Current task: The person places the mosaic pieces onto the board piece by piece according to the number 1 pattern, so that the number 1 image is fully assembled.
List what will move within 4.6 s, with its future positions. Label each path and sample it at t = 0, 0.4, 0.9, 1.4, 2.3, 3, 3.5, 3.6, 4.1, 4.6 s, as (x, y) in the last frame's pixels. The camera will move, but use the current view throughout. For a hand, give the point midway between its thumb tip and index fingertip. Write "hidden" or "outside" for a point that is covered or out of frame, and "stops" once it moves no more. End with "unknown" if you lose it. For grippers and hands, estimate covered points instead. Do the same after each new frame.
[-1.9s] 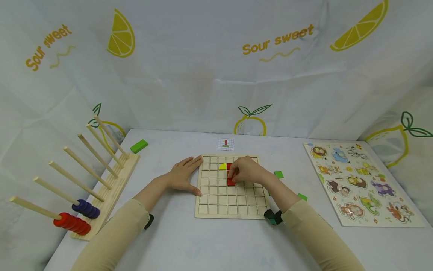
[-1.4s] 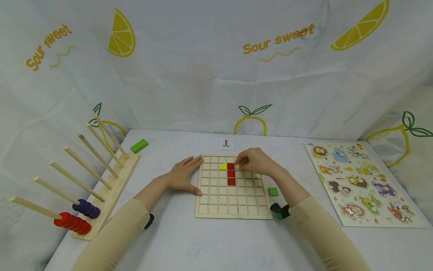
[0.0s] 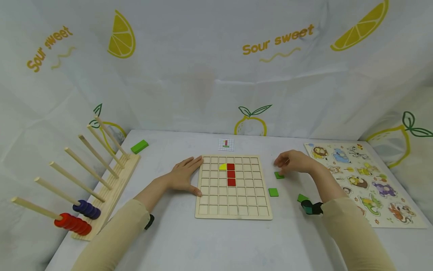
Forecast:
green square mosaic tile: (279, 175) (279, 175) (278, 174) (278, 174) (276, 172) (264, 168) (249, 170) (247, 171) (233, 176) (224, 184)
right hand: (282, 170) (285, 175) (285, 176) (285, 176) (283, 172) (269, 168) (254, 170) (251, 171) (238, 176) (228, 184)

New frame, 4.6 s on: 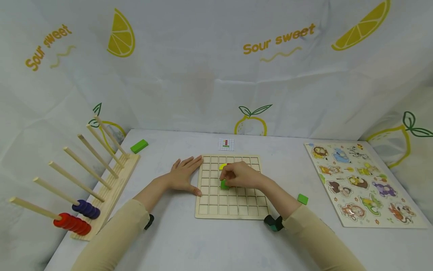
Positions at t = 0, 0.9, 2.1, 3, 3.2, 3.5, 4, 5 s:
right hand: (228, 184) (228, 190) (227, 191) (233, 181) (240, 177) (254, 174) (275, 180) (280, 192)

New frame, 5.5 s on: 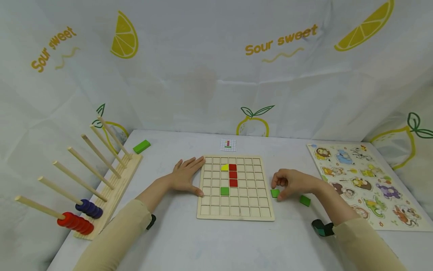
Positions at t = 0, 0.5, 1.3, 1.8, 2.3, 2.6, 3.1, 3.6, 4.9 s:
green square mosaic tile: (275, 193) (275, 193) (271, 180) (259, 180) (245, 183) (241, 184) (234, 189) stops
right hand: (281, 195) (282, 194) (277, 180) (264, 179) (250, 183) (245, 184) (239, 188) (238, 191) (238, 192)

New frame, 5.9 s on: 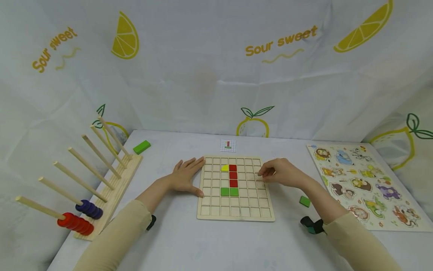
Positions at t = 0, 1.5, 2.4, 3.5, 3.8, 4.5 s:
green square mosaic tile: (304, 202) (304, 200) (295, 194) (264, 189) (255, 188) (243, 190)
right hand: (267, 180) (311, 203) (301, 194) (268, 189) (258, 188) (248, 189)

